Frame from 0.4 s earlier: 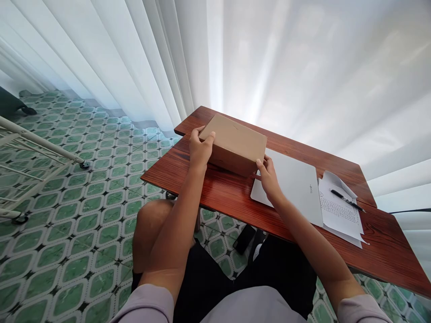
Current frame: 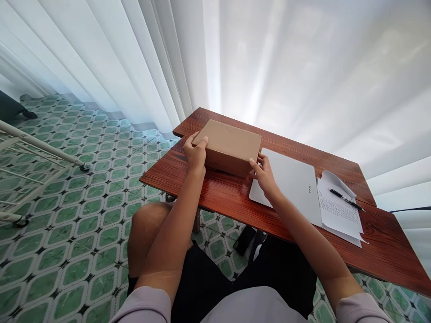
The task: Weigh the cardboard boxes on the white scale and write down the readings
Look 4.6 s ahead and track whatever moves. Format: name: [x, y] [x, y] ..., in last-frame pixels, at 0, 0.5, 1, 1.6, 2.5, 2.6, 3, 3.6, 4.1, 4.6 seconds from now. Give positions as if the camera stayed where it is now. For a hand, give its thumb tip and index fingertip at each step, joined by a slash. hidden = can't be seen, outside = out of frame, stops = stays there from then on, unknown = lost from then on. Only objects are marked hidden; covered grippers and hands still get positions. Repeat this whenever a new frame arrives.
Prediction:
brown cardboard box: [229, 147] [227, 147] [219, 147] stops
black pen: [345, 199] [345, 199] [345, 199] [345, 199] [345, 199] [347, 197] [366, 196] [380, 221] stops
left hand: [206, 138]/[202, 133] [207, 137]/[204, 130] [290, 204]/[288, 211] [294, 232]/[290, 236] [351, 261]/[364, 257] [350, 261]/[363, 256] [350, 260]/[361, 253] [349, 260]/[352, 248] stops
right hand: [251, 158]/[253, 153] [255, 164]/[255, 157] [287, 206]/[284, 214] [365, 205]/[358, 203] [349, 203]/[349, 198] [350, 203]/[350, 200] [362, 204]/[364, 204] [347, 210]/[354, 220] [343, 208]/[352, 220] [343, 207]/[351, 220]

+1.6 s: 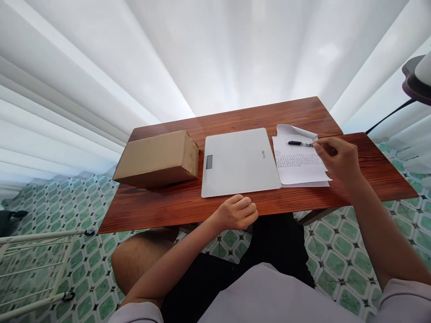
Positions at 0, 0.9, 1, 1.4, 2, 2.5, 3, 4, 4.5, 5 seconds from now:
black pen: [302, 144] [302, 144] [306, 142] [319, 133] [330, 156] [331, 154] [331, 154] [333, 155] [334, 155] [345, 156]
left hand: [254, 209]/[251, 215] [318, 208]/[331, 197] [318, 208]/[330, 197] [317, 207]/[328, 194] [317, 207]/[321, 193] stops
right hand: [315, 146]/[311, 146] [313, 147]/[313, 141] [314, 146]/[315, 142] [323, 142]/[326, 141] [306, 158]/[315, 165] [303, 157]/[314, 165] [302, 156]/[313, 166] [305, 156]/[313, 165] [306, 156]/[314, 165] [319, 143]/[321, 149]

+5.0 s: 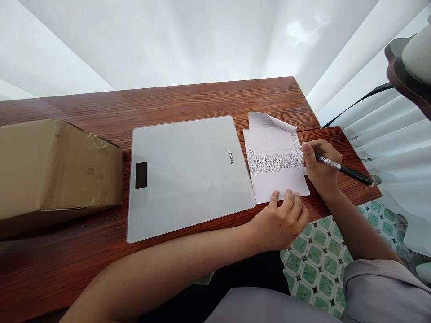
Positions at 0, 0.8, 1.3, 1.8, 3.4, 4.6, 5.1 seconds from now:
brown cardboard box: [56, 174] [56, 174] [56, 174] [56, 174] [56, 174] outside outside
black pen: [337, 166] [284, 146] [285, 143] stops
left hand: [298, 226]/[301, 205] [300, 224]/[300, 206] [299, 233]/[302, 220] [225, 246]/[232, 236] outside outside outside
right hand: [303, 144]/[303, 151] [294, 152]/[296, 141] [299, 146]/[297, 142] [300, 148]/[299, 151] [288, 135]/[289, 138] [24, 201]/[60, 169] outside/[43, 166]

